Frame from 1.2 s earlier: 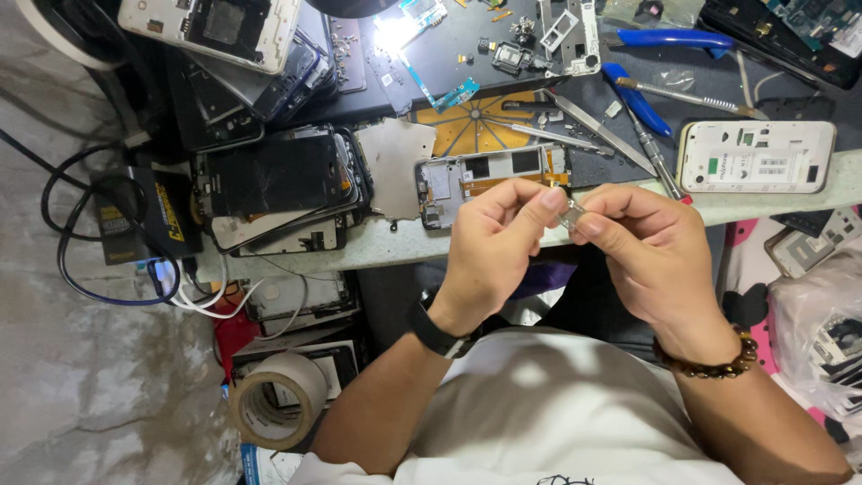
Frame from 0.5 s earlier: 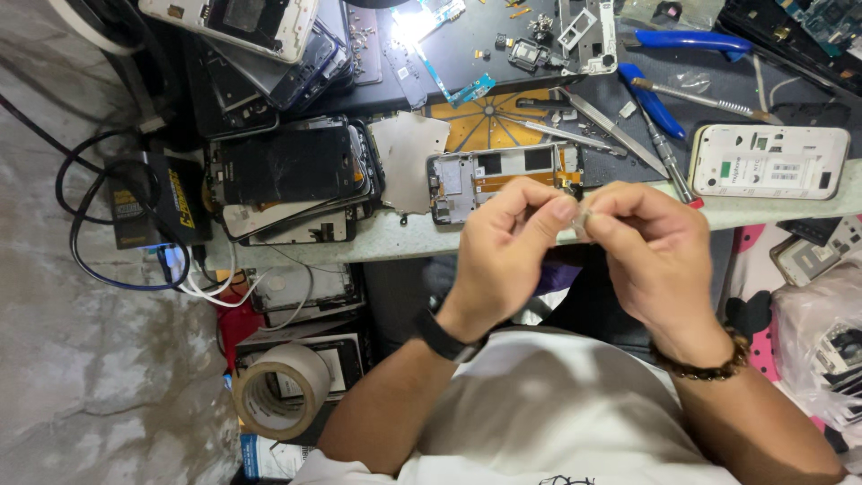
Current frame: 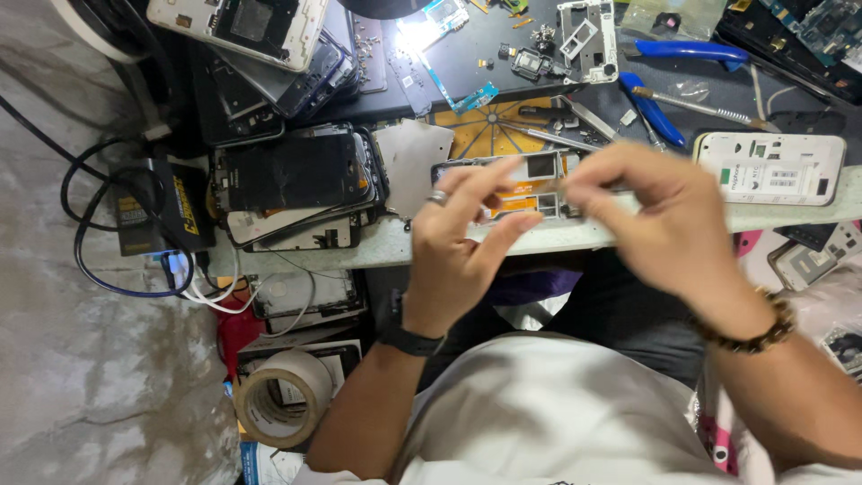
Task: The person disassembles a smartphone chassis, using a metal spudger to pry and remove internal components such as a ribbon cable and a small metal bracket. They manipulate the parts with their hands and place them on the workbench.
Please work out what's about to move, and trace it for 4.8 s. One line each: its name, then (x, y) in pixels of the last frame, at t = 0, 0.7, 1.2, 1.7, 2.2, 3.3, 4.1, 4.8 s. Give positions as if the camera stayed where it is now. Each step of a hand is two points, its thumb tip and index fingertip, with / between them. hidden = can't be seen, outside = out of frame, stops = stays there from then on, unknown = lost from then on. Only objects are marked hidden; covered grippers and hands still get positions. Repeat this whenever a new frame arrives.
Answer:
small metal bracket: (566, 191) (546, 209) (593, 199) hidden hidden hidden hidden hidden
phone chassis with orange ribbon cable: (508, 189) (508, 189) (508, 189) (508, 189) (508, 189) (512, 208) (515, 208) (515, 221)
curved metal tweezers: (595, 123) (595, 123) (595, 123) (595, 123) (595, 123) (595, 123) (582, 128) (559, 159)
left hand: (531, 219)/(513, 172) (531, 205)/(531, 197) (559, 218)/(544, 175) (503, 191)/(496, 169) (498, 187)/(494, 169) (523, 238)/(515, 179) (531, 244)/(517, 189) (528, 255)/(521, 199)
right hand: (578, 192)/(577, 188) (557, 208)/(554, 206) (615, 201)/(614, 194) (838, 66)/(825, 49) unknown

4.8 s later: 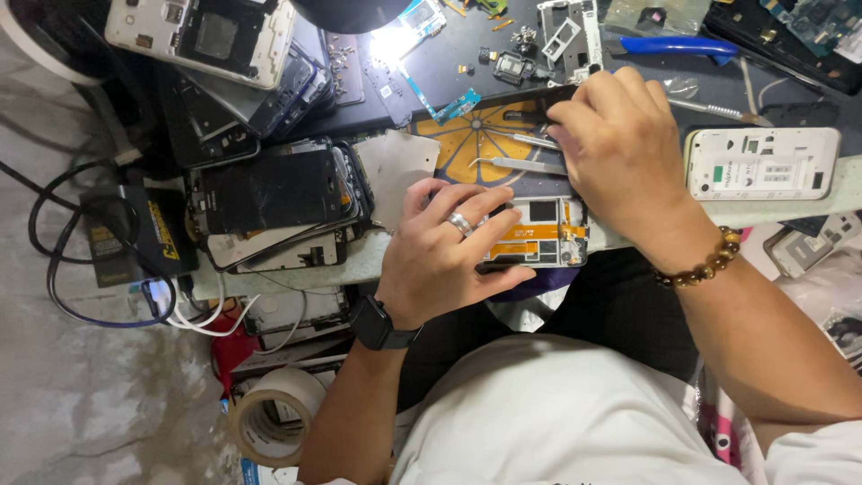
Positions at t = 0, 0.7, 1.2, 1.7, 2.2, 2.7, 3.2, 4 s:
phone chassis with orange ribbon cable: (509, 232) (513, 214) stops
small black plastic strip: (529, 110) (545, 120) (543, 26) hidden hidden hidden hidden hidden
white phone midframe with SIM tray: (570, 40) (570, 40) (570, 40) (570, 40) (574, 45) (625, 67) (730, 268) hidden
left hand: (524, 268)/(513, 213) (522, 266)/(511, 211) (521, 263)/(510, 211) (521, 263)/(511, 211) (527, 264)/(514, 210) (522, 247)/(511, 200) (527, 231)/(524, 197) (538, 239)/(519, 188)
right hand: (554, 133)/(558, 122) (560, 146)/(577, 139) (568, 35)/(568, 35) (596, 3)/(607, 6) (577, 27)/(602, 38) (673, 39)/(685, 50) (750, 270)/(760, 246) (833, 133)/(857, 103)

